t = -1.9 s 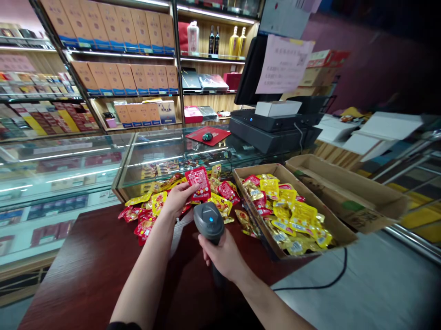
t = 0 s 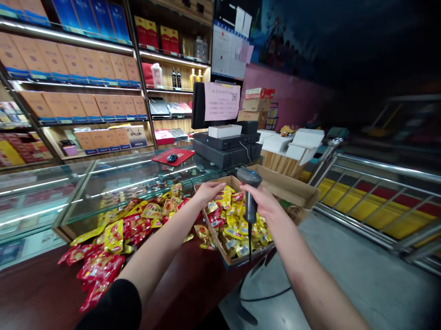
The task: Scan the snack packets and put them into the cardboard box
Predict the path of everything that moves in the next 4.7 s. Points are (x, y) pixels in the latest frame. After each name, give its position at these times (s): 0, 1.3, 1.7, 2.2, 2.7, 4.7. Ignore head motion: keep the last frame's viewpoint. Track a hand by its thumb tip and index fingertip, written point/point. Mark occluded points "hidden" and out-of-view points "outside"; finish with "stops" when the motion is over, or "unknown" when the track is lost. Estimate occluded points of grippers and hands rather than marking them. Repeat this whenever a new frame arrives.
handheld barcode scanner: (250, 191) (173, 225) (142, 219) (145, 251) (144, 253) (206, 206)
small gold snack packet: (187, 237) (168, 244) (148, 236) (143, 216) (146, 215) hidden
left hand: (228, 183)/(226, 185) (164, 238)/(164, 236) (142, 231)/(145, 227) (133, 211)/(134, 209) (137, 211)/(137, 208) (189, 196)/(187, 194)
right hand: (239, 186)/(239, 183) (164, 229)/(162, 223) (135, 226)/(132, 215) (128, 254)/(134, 249) (129, 256)/(135, 260) (197, 198)/(196, 197)

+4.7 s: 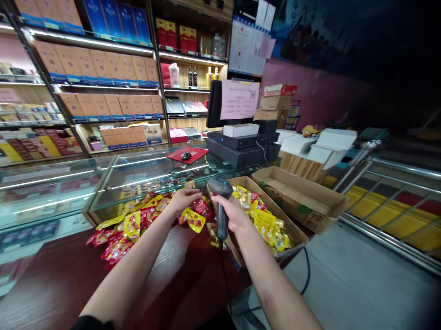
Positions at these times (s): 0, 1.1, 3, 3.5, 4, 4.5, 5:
handheld barcode scanner: (221, 204) (181, 224) (162, 269) (178, 243) (203, 217) (223, 196) (173, 219)
bright yellow snack packet: (192, 219) (164, 219) (158, 214) (184, 205) (211, 196) hidden hidden
left hand: (203, 194)/(201, 191) (161, 236)/(167, 232) (160, 215)/(160, 214) unknown
right hand: (213, 196)/(211, 195) (171, 218)/(175, 215) (145, 269)/(155, 284) (162, 244)/(167, 238) unknown

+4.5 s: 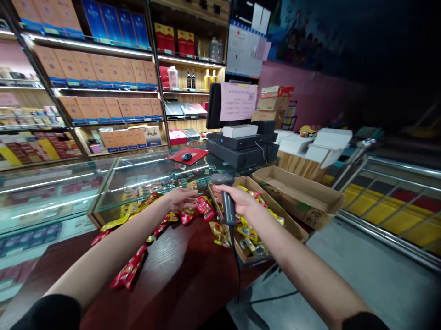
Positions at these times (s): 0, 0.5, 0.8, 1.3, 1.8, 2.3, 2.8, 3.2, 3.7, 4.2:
handheld barcode scanner: (226, 195) (177, 219) (179, 215) (177, 210) (190, 229) (175, 227) (192, 225) (187, 233) (168, 259) (166, 262)
long pale yellow snack packet: hidden hidden hidden hidden (167, 232) (167, 252) (175, 222) (168, 215) stops
left hand: (199, 192)/(199, 193) (151, 212)/(152, 209) (163, 213)/(162, 206) (166, 210)/(166, 209) (149, 242)/(151, 242) (161, 232)/(159, 233) (163, 225)/(168, 222) (160, 213)/(162, 213) (164, 213)/(164, 212) (164, 211)/(165, 211)
right hand: (215, 188)/(216, 189) (166, 213)/(167, 212) (168, 211)/(171, 209) (168, 209)/(169, 206) (177, 228)/(181, 227) (164, 233)/(166, 227) (182, 217)/(187, 219) (174, 232)/(179, 228) (151, 259)/(159, 264) (150, 264)/(158, 272)

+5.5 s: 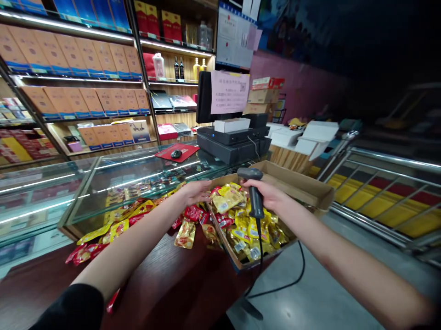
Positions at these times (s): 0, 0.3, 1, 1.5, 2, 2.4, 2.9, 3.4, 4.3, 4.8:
handheld barcode scanner: (254, 188) (237, 200) (199, 237) (175, 246) (165, 242) (165, 241) (158, 270) (159, 280) (171, 246) (240, 207)
small gold snack packet: (185, 234) (185, 234) (186, 232) (161, 242) (152, 249) (146, 245) (145, 230) (151, 219) (155, 227) (216, 205)
left hand: (213, 182)/(214, 184) (191, 199)/(191, 197) (181, 237)/(181, 225) (161, 244)/(161, 235) (148, 248)/(149, 245) (141, 242)/(140, 239) (140, 227)/(137, 227) (145, 218)/(141, 217) (150, 222)/(147, 222) (215, 199)/(214, 196)
right hand: (243, 185)/(242, 184) (225, 197)/(225, 194) (189, 232)/(190, 228) (164, 245)/(164, 238) (154, 246)/(154, 242) (153, 247)/(153, 239) (137, 280)/(147, 279) (138, 285)/(148, 293) (154, 251)/(157, 241) (226, 203)/(226, 197)

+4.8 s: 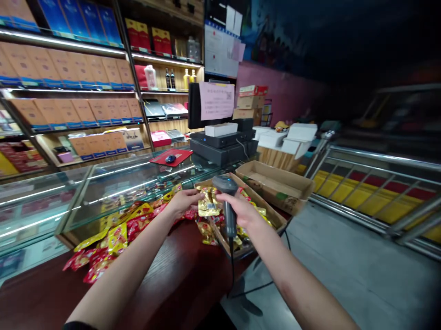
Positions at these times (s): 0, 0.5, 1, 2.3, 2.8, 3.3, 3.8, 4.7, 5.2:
handheld barcode scanner: (228, 200) (244, 202) (162, 242) (183, 228) (172, 224) (172, 225) (166, 247) (162, 273) (162, 272)
small gold snack packet: (209, 202) (221, 197) hidden hidden hidden hidden hidden hidden hidden
red snack packet: hidden hidden hidden (164, 231) (159, 228) (164, 224) (154, 208) (158, 204) (158, 204)
left hand: (207, 195)/(206, 194) (223, 201)/(220, 196) (130, 240)/(129, 232) (154, 233)/(156, 239) (148, 225)/(150, 230) (152, 220)/(151, 220) (147, 213)/(145, 211) (151, 209)/(149, 207) (150, 205)/(149, 206)
right hand: (216, 197)/(216, 192) (232, 198)/(232, 192) (148, 241)/(150, 237) (174, 229)/(172, 223) (163, 224)/(162, 217) (163, 227)/(160, 221) (146, 251)/(151, 246) (140, 277)/(149, 282) (141, 274)/(148, 281)

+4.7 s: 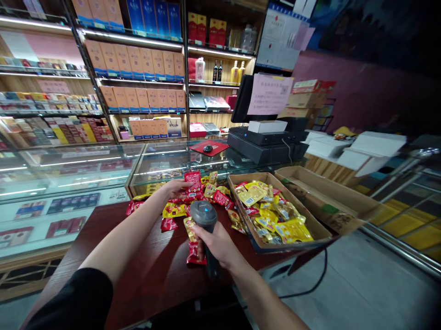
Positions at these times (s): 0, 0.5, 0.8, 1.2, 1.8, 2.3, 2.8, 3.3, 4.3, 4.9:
handheld barcode scanner: (207, 230) (206, 229) (217, 217) (252, 200) (244, 196) (211, 224) (204, 220) (206, 214) (212, 206) (206, 219)
red snack packet: (193, 185) (193, 185) (196, 189) (224, 188) (243, 185) stops
small gold snack packet: (192, 229) (192, 229) (192, 229) (192, 229) (192, 229) (194, 228) (192, 221) (189, 217) (187, 194) (189, 183)
left hand: (195, 184)/(192, 183) (194, 181)/(192, 182) (199, 186)/(197, 184) (235, 181)/(234, 181) (226, 184)/(224, 182) (191, 219)/(189, 214) (191, 218)/(189, 211) (189, 213)/(189, 209) (187, 190)/(187, 191) (188, 180)/(187, 180)
right hand: (192, 226)/(196, 233) (192, 225)/(195, 232) (206, 214)/(206, 210) (241, 194)/(241, 191) (235, 191)/(233, 189) (202, 221)/(201, 218) (196, 216)/(193, 213) (199, 213)/(195, 206) (201, 206)/(201, 197) (193, 215)/(197, 223)

